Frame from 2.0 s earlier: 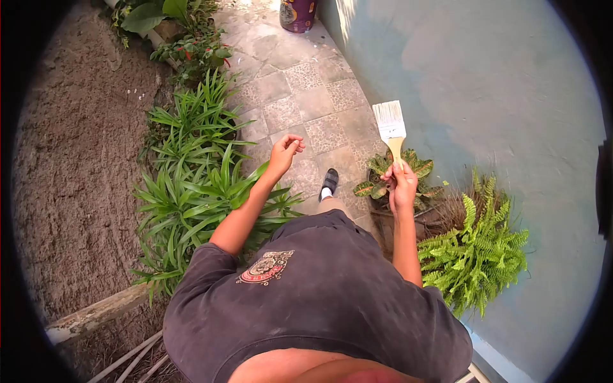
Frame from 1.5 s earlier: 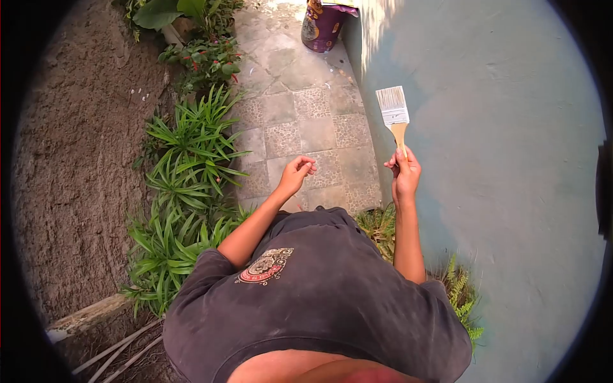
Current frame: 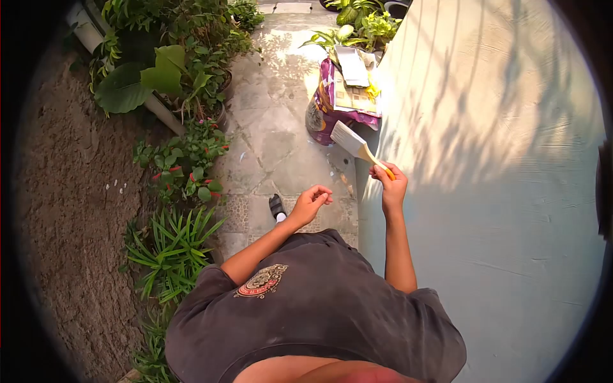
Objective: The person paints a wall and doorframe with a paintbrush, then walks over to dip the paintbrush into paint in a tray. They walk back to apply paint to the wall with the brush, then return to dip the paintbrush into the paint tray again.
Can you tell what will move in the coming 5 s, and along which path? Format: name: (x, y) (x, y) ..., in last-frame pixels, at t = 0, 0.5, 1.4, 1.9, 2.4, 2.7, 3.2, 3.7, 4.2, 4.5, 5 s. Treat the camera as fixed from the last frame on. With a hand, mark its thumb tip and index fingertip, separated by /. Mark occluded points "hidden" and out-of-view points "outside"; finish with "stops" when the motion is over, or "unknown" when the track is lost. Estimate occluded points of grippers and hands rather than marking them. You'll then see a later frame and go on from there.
wooden paintbrush with orange tip: (362, 150) (321, 92) (370, 62) (364, 81) (360, 80) (358, 79) (357, 73) (358, 70) (365, 77) (368, 94) (280, 200)
left hand: (326, 194)/(331, 193) (277, 121)/(282, 121) (326, 59)/(331, 60) (348, 51)/(351, 53) (344, 39)/(347, 41) (343, 38)/(345, 40) (342, 31)/(344, 33) (342, 31)/(344, 34) (345, 40)/(346, 43) (342, 60)/(344, 62) (306, 121)/(304, 125)
right hand: (377, 167)/(377, 162) (336, 95)/(335, 94) (379, 62)/(378, 64) (374, 76)/(373, 79) (366, 77)/(367, 80) (367, 75)/(368, 79) (362, 74)/(361, 76) (363, 71)/(363, 73) (365, 84)/(365, 85) (360, 102)/(363, 102) (254, 204)/(264, 204)

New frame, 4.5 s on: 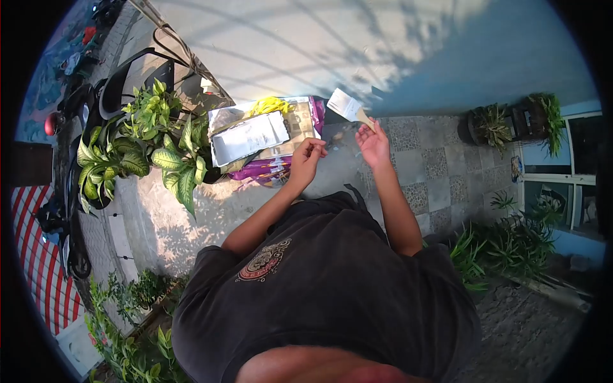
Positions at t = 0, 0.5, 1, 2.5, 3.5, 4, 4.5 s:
wooden paintbrush with orange tip: (356, 112) (477, 191) (491, 235) (548, 213) (564, 195) (566, 203) (566, 197)
left hand: (320, 147)/(324, 145) (426, 182)/(427, 183) (465, 208)/(466, 209) (532, 190)/(533, 192) (551, 179)/(551, 181) (557, 185)/(557, 187) (560, 177)/(560, 178)
right hand: (379, 122)/(370, 118) (483, 208)/(480, 201) (490, 250)/(490, 245) (547, 225)/(547, 221) (564, 203)/(564, 200) (566, 211)/(566, 208) (566, 203)/(566, 201)

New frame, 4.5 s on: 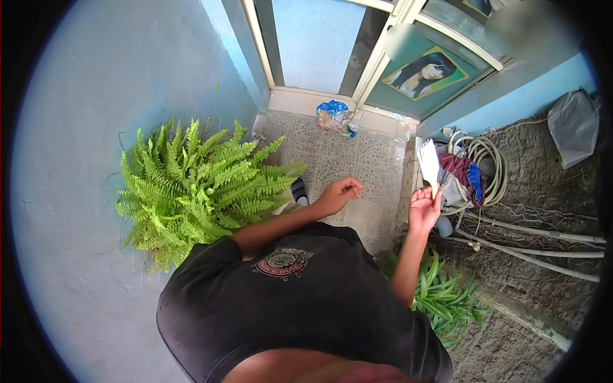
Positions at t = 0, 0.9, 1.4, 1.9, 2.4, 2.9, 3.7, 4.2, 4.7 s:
wooden paintbrush with orange tip: (431, 169) (320, 39) (294, 31) (270, 47) (265, 62) (261, 42) (259, 24) (261, 48) (260, 56)
left hand: (356, 191)/(361, 189) (279, 83)/(282, 81) (287, 95)/(289, 94) (285, 127)/(286, 127) (283, 136)/(285, 138) (284, 137)/(286, 138) (281, 125)/(282, 124) (266, 67)/(267, 63) (254, 44)/(256, 40)
right hand: (442, 193)/(438, 183) (341, 41)/(330, 41) (311, 27)/(304, 31) (283, 44)/(279, 48) (276, 60)/(273, 62) (271, 39)/(268, 41) (272, 21)/(268, 23) (270, 45)/(268, 47) (268, 56)/(266, 57)

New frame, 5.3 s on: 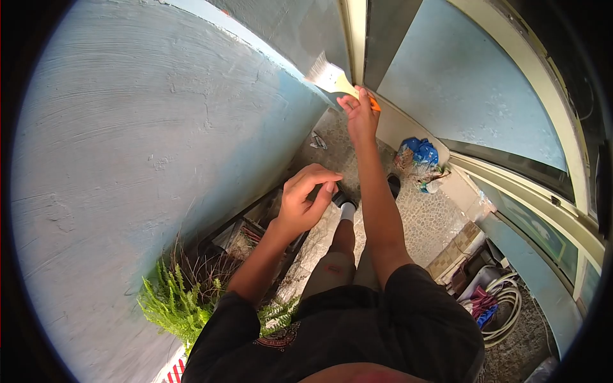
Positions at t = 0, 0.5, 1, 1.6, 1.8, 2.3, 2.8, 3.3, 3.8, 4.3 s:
wooden paintbrush with orange tip: (340, 82) (348, 67) (341, 93) (343, 80) (354, 97) (355, 51) (364, 69) (357, 92) (345, 87) (353, 85)
left hand: (329, 180)/(338, 176) (337, 186)/(345, 181) (341, 188)/(348, 183) (334, 187)/(342, 185) (341, 190)/(348, 187) (343, 188)/(349, 185) (348, 193)/(355, 191) (353, 197)/(361, 194) (355, 200)/(362, 195) (359, 201)/(366, 199)
right hand: (364, 92)/(356, 86) (380, 85)/(370, 78) (359, 100)/(351, 95) (367, 88)/(359, 84) (366, 98)/(362, 97) (380, 61)/(372, 57) (380, 75)/(376, 73) (367, 92)/(364, 91) (365, 94)/(358, 91) (376, 97)/(369, 93)

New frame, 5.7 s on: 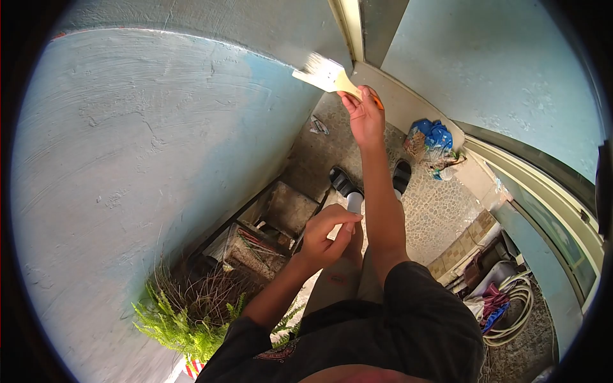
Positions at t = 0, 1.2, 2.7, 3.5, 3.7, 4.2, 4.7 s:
wooden paintbrush with orange tip: (338, 80) (366, 70) hidden hidden outside hidden hidden
left hand: (349, 221)/(358, 217) (357, 218)/(365, 215) outside outside outside outside outside
right hand: (366, 91)/(358, 87) (372, 70)/(372, 69) unknown

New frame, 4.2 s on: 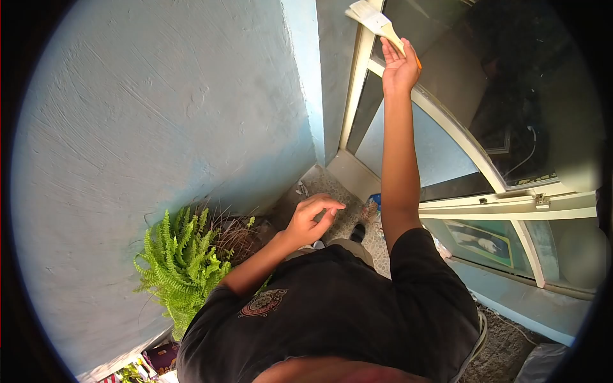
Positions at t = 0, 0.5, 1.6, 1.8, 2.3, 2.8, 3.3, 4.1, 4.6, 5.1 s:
wooden paintbrush with orange tip: (383, 28) (364, 86) (379, 10) (345, 67) (346, 176) (302, 276) (250, 366) (196, 367) (183, 361) outside
left hand: (333, 211)/(340, 206) (345, 214)/(352, 210) (342, 221)/(349, 219) (342, 222)/(349, 220) (368, 242)/(372, 238) (328, 300)/(329, 295) outside outside outside outside
right hand: (404, 43)/(398, 41) (376, 86)/(374, 86) (406, 30)/(397, 24) (368, 79)/(362, 75) (357, 169)/(355, 169) (304, 264)/(302, 263) (243, 362)/(243, 360) (188, 360)/(189, 360) (176, 355)/(178, 354) (177, 380)/(178, 378)

